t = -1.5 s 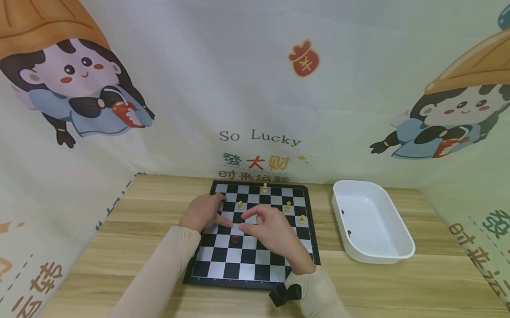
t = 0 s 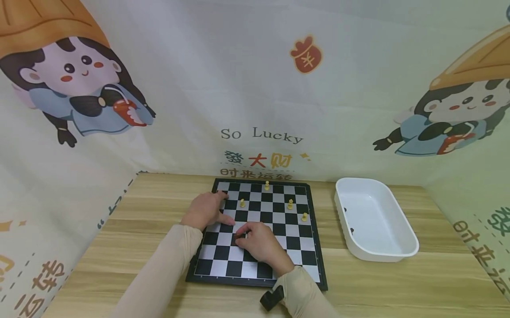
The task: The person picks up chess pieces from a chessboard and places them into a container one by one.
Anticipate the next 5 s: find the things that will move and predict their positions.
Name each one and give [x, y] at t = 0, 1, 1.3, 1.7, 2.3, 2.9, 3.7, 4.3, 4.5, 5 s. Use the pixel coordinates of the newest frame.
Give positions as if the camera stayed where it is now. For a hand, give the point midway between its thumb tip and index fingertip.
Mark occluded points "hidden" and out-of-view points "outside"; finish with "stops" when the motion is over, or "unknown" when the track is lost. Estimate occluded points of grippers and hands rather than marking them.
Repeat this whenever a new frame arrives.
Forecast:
dark brown chess piece: [237, 237] [237, 234] [239, 229] [244, 219] [270, 200] [295, 191] [331, 186] [356, 185] [366, 185] [373, 188]
right hand: [231, 233] [230, 230] [232, 226] [237, 217] [261, 200] [284, 190] [316, 187] [340, 185] [349, 185] [356, 187]

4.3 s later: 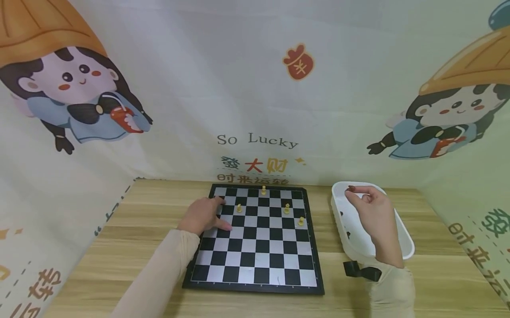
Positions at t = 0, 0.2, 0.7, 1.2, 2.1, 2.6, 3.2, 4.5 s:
dark brown chess piece: [351, 188] [361, 189] [368, 192] [371, 192] hidden hidden [364, 228] [364, 228]
right hand: [335, 189] [344, 189] [351, 191] [353, 191] [330, 192] [318, 195] [304, 201] [291, 216]

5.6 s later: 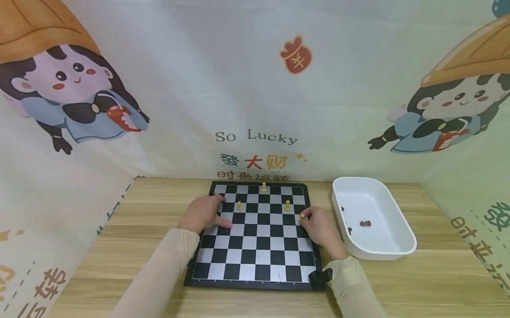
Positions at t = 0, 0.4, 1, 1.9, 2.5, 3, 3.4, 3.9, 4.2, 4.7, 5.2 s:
small yellow chess pawn: [302, 217] [301, 217] [309, 205] [337, 190] [360, 188] [377, 189] [376, 191] [348, 221] stops
right hand: [292, 214] [291, 214] [298, 203] [323, 192] [342, 188] [356, 189] [356, 189] [355, 188] [348, 189] [326, 189] [309, 193]

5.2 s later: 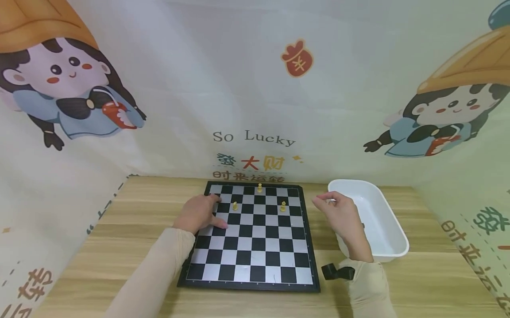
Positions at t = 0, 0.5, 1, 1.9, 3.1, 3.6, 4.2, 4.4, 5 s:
tall yellow chess piece: [283, 207] [283, 207] [283, 207] [283, 207] [283, 205] [283, 205] [283, 201] [283, 201] [295, 195]
right hand: [305, 194] [286, 197] [277, 196] [273, 200] [273, 206] [273, 204] [273, 202] [274, 200] [284, 195]

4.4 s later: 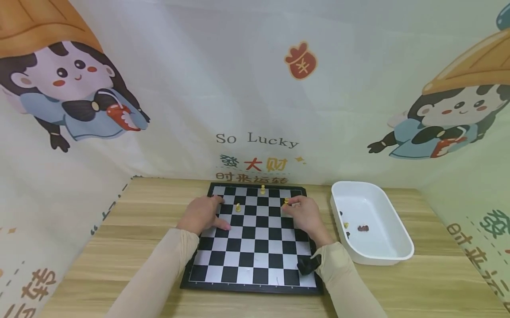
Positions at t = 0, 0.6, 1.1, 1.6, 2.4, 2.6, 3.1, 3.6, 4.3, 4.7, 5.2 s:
tall yellow chess piece: [286, 202] [298, 197] [314, 191] [333, 189] [360, 190] [363, 192] [365, 193] [364, 233] stops
right hand: [276, 202] [286, 196] [301, 191] [317, 189] [342, 189] [346, 190] [348, 191] [348, 190] [339, 188] [324, 186] [298, 186]

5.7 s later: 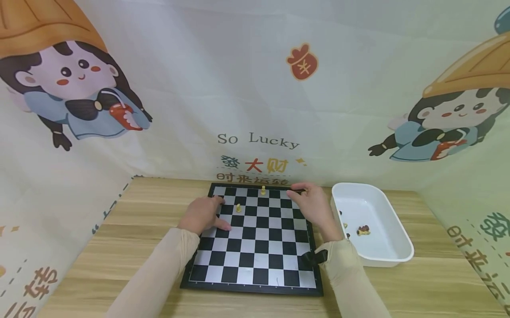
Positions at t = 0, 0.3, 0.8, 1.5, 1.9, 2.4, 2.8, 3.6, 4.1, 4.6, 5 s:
right hand: [281, 187] [274, 187] [267, 187] [261, 188] stops

